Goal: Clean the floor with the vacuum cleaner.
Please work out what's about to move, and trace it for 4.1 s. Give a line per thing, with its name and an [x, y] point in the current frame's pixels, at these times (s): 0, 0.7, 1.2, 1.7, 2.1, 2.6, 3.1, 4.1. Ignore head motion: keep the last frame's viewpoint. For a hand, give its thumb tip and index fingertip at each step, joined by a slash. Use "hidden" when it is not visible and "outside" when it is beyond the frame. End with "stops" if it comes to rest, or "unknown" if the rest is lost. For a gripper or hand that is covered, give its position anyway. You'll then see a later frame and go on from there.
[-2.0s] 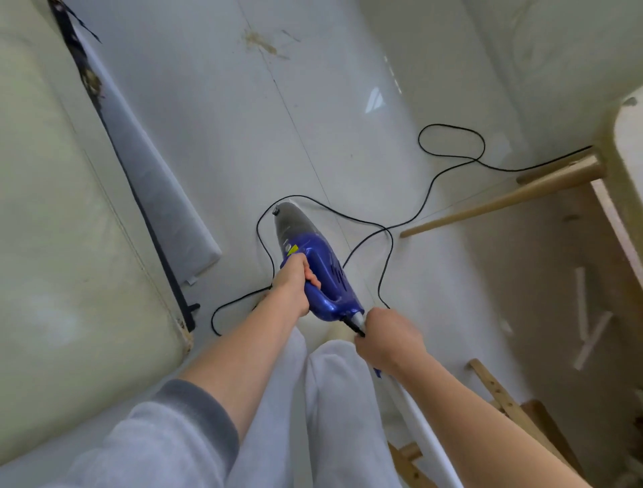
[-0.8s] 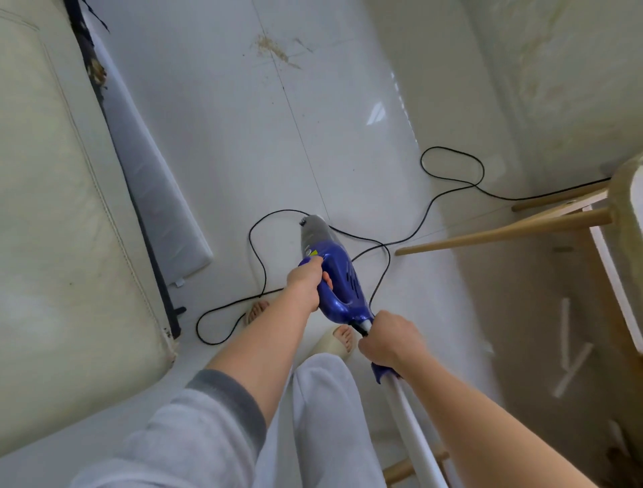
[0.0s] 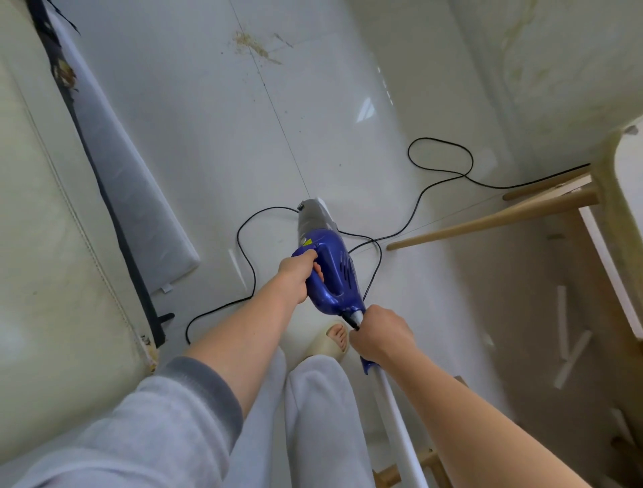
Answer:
blue corded stick vacuum cleaner: [332, 268] [311, 240] [246, 241] [199, 237] [202, 235] [259, 221] [314, 211] [318, 207]
left hand: [318, 258]/[319, 262] [302, 234]/[302, 237] [235, 236]/[236, 238] [188, 233]/[188, 235] [194, 225]/[197, 231] [249, 212]/[250, 216] [305, 204]/[306, 206] [308, 201]/[310, 204]
right hand: [363, 330]/[362, 330] [349, 300]/[347, 297] [293, 289]/[290, 285] [243, 279]/[247, 275] [245, 277]/[249, 273] [294, 271]/[301, 267] [336, 265]/[348, 264] [336, 268]/[348, 264]

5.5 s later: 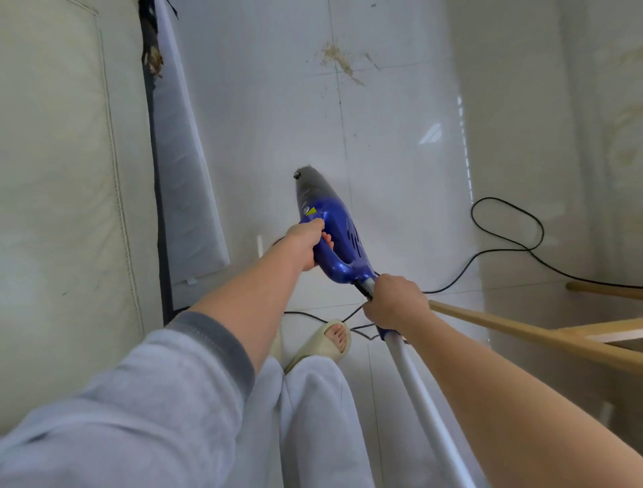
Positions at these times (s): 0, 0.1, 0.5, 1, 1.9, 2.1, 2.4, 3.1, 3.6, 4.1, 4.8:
blue corded stick vacuum cleaner: [337, 235] [357, 239] [400, 244] [355, 231] [357, 230] [331, 226] [287, 226] [256, 218] [308, 208] [390, 219] [395, 224]
left hand: [325, 228]/[327, 231] [346, 230]/[348, 233] [390, 232]/[390, 235] [342, 221]/[342, 224] [347, 220]/[349, 223] [319, 219]/[321, 221] [278, 221]/[280, 223] [246, 206]/[248, 213] [301, 205]/[301, 208] [383, 214]/[384, 213] [383, 213]/[384, 220]
right hand: [376, 300]/[375, 294] [392, 308]/[391, 302] [431, 318]/[431, 317] [382, 299]/[380, 293] [386, 298]/[383, 292] [363, 292]/[362, 285] [331, 285]/[327, 281] [305, 279]/[314, 277] [353, 266]/[360, 265] [414, 288]/[426, 293] [407, 301]/[414, 287]

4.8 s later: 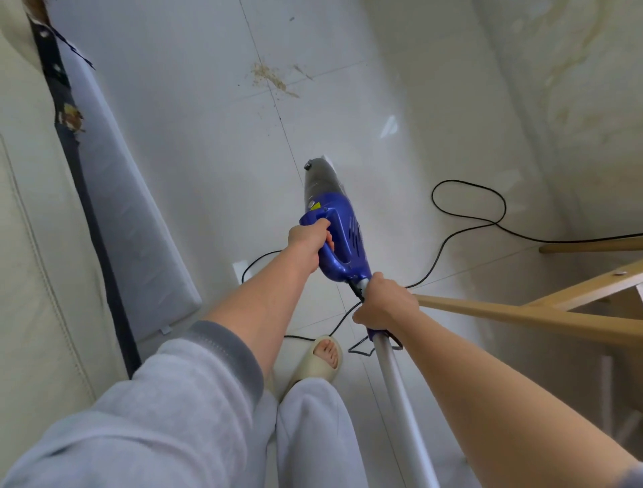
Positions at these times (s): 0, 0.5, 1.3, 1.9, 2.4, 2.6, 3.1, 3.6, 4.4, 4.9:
blue corded stick vacuum cleaner: [340, 235] [319, 234] [379, 237] [286, 220] [183, 196] [151, 190] [128, 179] [204, 188] [256, 196] [248, 201]
left hand: [327, 226]/[327, 234] [301, 207]/[310, 228] [367, 231]/[371, 233] [276, 217]/[281, 217] [175, 197]/[178, 198] [145, 188]/[148, 191] [124, 182]/[123, 181] [193, 187]/[201, 191] [245, 191]/[249, 194] [234, 198]/[239, 199]
right hand: [367, 312]/[371, 296] [349, 306]/[348, 300] [403, 311]/[400, 309] [329, 281]/[324, 276] [221, 255]/[222, 249] [191, 244]/[195, 239] [178, 221]/[181, 217] [238, 245]/[240, 238] [280, 266]/[282, 258] [272, 268]/[274, 257]

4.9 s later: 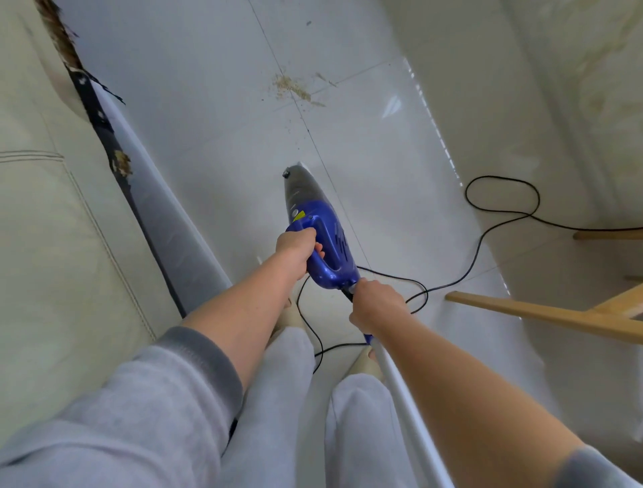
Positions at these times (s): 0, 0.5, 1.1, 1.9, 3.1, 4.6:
blue corded stick vacuum cleaner: [328, 241] [340, 234] [407, 235] [401, 239] [298, 225] [244, 208]
left hand: [313, 239]/[315, 239] [325, 233]/[327, 232] [393, 232]/[396, 232] [390, 233]/[392, 233] [287, 222]/[290, 223] [249, 207]/[248, 210]
right hand: [364, 307]/[358, 293] [382, 296]/[374, 284] [432, 305]/[431, 297] [420, 313]/[418, 305] [339, 282]/[334, 270] [286, 277]/[291, 273]

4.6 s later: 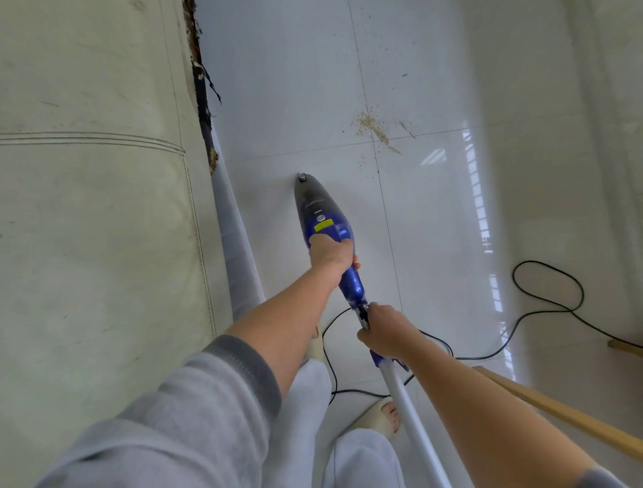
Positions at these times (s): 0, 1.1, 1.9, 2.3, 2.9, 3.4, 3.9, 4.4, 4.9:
blue corded stick vacuum cleaner: [338, 246] [347, 239] [322, 212] [344, 213] [290, 210] [356, 242] [415, 268] [464, 286] [506, 311]
left hand: [343, 246]/[335, 246] [341, 234]/[337, 232] [314, 209]/[315, 211] [337, 209]/[336, 211] [281, 210]/[285, 211] [349, 240]/[349, 239] [405, 264]/[407, 262] [457, 279]/[460, 279] [500, 303]/[504, 304]
right hand: [366, 328]/[370, 324] [367, 312]/[368, 304] [347, 279]/[346, 272] [372, 281]/[369, 273] [330, 269]/[326, 260] [390, 309]/[385, 299] [435, 342]/[431, 331] [465, 358]/[465, 350] [492, 383]/[498, 377]

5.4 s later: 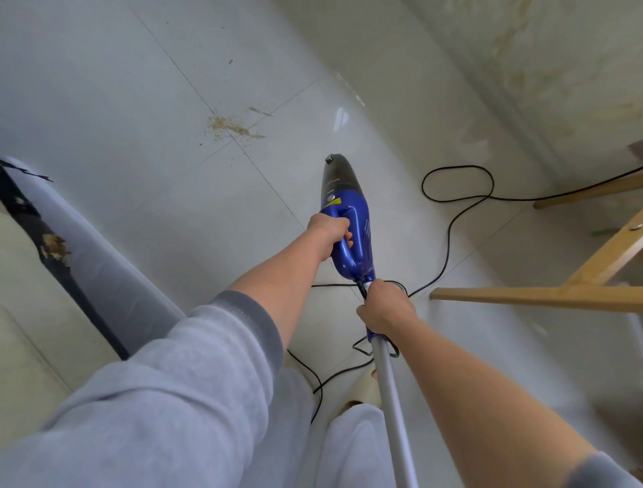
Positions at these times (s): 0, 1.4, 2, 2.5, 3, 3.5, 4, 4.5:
blue corded stick vacuum cleaner: [352, 233] [213, 239] [188, 236] [212, 236] [310, 221] [290, 210] [287, 208] [286, 203]
left hand: [344, 229]/[343, 227] [205, 243]/[206, 240] [180, 244]/[184, 241] [203, 241]/[207, 237] [302, 223]/[304, 219] [280, 215]/[283, 210] [279, 213]/[282, 209] [280, 208]/[281, 204]
right hand: [371, 307]/[372, 300] [266, 288]/[263, 278] [245, 275]/[241, 264] [269, 277]/[267, 268] [365, 272]/[358, 263] [345, 259]/[338, 251] [346, 251]/[338, 243] [348, 244]/[339, 235]

